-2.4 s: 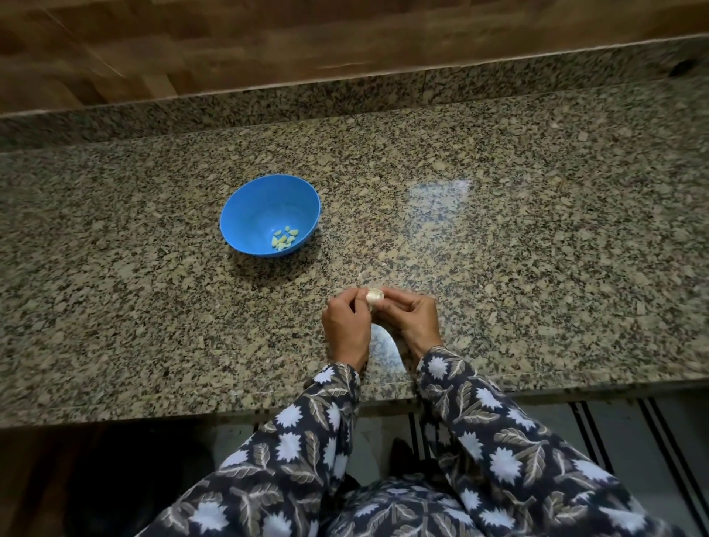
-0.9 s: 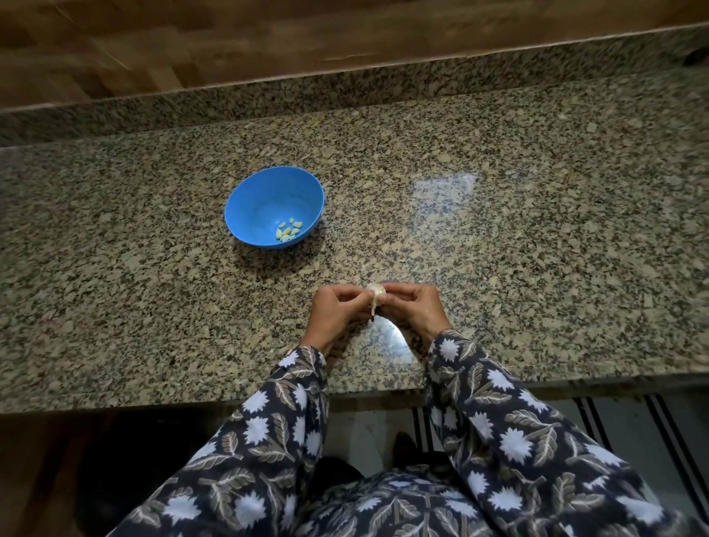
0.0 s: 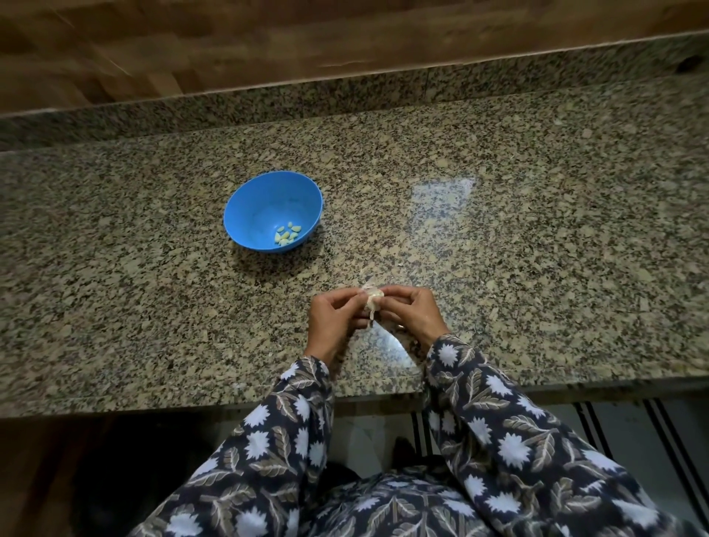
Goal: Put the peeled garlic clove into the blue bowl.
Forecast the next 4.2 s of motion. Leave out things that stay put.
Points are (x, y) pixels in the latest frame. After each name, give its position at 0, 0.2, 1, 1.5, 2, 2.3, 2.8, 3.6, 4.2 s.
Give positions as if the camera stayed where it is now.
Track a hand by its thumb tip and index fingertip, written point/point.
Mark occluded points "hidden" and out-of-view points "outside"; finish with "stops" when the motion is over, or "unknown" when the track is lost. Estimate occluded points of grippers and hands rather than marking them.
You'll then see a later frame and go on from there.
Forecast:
garlic bulb: (373, 296) (376, 294) (404, 283) stops
garlic clove: hidden (357, 291) (354, 303) hidden hidden hidden (348, 310) (330, 299) (329, 300)
left hand: (365, 298)/(365, 293) (357, 297)/(358, 290) (339, 290)/(335, 285) (354, 292)/(356, 288) (347, 315)/(349, 313) (352, 310)/(350, 310) (335, 312)/(346, 307) (329, 295)/(333, 302) (329, 295)/(332, 304)
right hand: (375, 303)/(375, 296) (378, 301)/(378, 290) (395, 285)/(396, 261) (370, 314)/(372, 304) (351, 324)/(362, 296) (351, 323)/(363, 295) (352, 315)/(347, 297) (335, 303)/(331, 301) (333, 306)/(329, 302)

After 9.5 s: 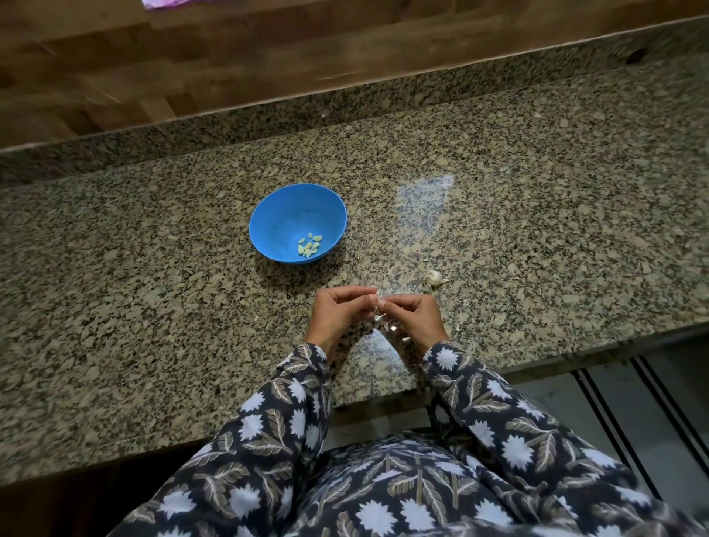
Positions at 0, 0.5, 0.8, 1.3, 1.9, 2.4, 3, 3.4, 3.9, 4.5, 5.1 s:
garlic clove: (379, 299) (374, 300) (362, 300) (344, 300) (324, 301) (324, 301) hidden hidden hidden hidden hidden
papery garlic skin: hidden hidden (390, 302) (447, 299) (449, 307) (394, 312) (300, 343) (121, 485) outside outside hidden
garlic skin scraps: hidden hidden hidden hidden hidden hidden (229, 372) (78, 533) outside outside hidden
left hand: (376, 299)/(375, 292) (370, 300)/(375, 291) (363, 302)/(364, 290) (398, 326)/(369, 288) (428, 330)/(432, 311) (341, 379)/(364, 366) (224, 373)/(228, 369) outside/(70, 533) outside outside outside
right hand: (375, 303)/(374, 301) (382, 303)/(378, 302) (390, 301)/(388, 304) (449, 302)/(446, 303) (447, 307)/(449, 306) (394, 316)/(388, 307) (299, 345)/(292, 339) (121, 487)/(111, 491) outside outside outside

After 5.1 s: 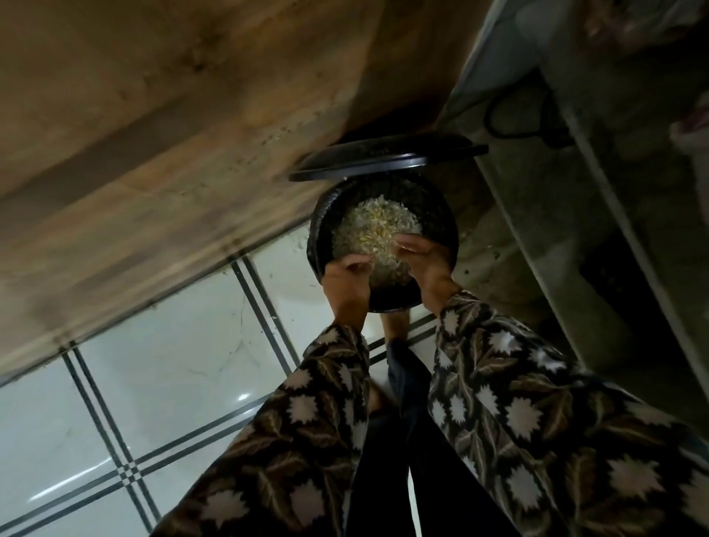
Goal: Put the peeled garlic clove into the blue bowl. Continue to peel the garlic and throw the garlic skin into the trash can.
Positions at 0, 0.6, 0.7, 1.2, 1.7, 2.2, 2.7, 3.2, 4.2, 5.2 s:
left hand: (369, 263)/(369, 259) (543, 362)/(592, 313) unknown
right hand: (393, 252)/(392, 246) (686, 436)/(624, 390) unknown

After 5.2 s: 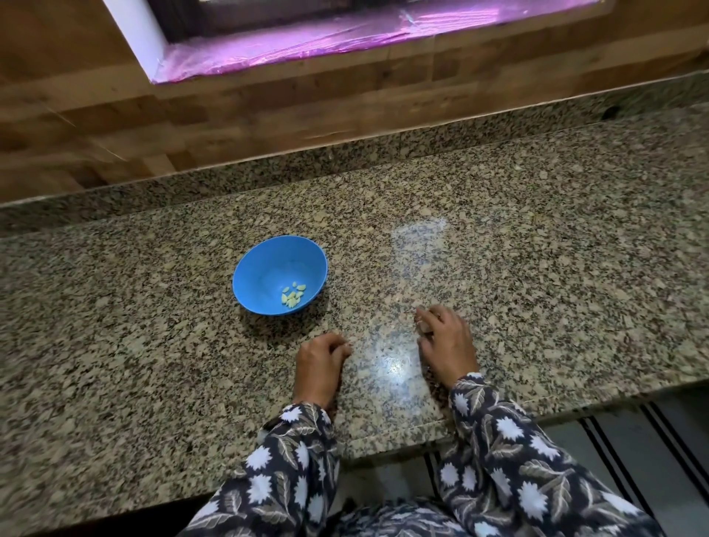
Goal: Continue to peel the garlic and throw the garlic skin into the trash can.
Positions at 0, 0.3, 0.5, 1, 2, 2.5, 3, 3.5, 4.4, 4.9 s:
left hand: (348, 345)/(346, 339) (363, 353)/(360, 351) (367, 356)/(366, 356) (369, 358)/(367, 361) (374, 352)/(377, 346) (375, 352)/(376, 345) (377, 354)/(379, 344) (376, 351)/(378, 339) (380, 354)/(380, 344) (379, 343)/(378, 348)
right hand: (419, 333)/(418, 302) (361, 367)/(361, 330) (368, 373)/(369, 334) (384, 353)/(379, 328) (377, 353)/(378, 348) (380, 358)/(377, 353) (385, 358)/(381, 356) (386, 351)/(382, 353) (381, 353)/(379, 350) (386, 344)/(378, 338)

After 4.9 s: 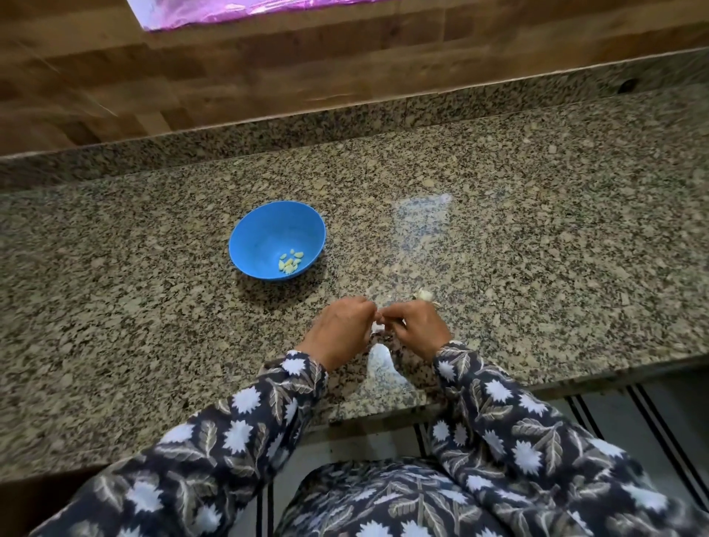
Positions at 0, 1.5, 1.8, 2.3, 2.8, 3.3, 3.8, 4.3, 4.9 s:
right hand: (383, 312)/(374, 306) (381, 310)/(381, 318) (382, 314)/(381, 332) (385, 319)/(379, 325) (385, 320)/(386, 318) (383, 320)/(379, 318) (380, 321)/(377, 320) (381, 327)/(376, 321) (388, 326)/(379, 324)

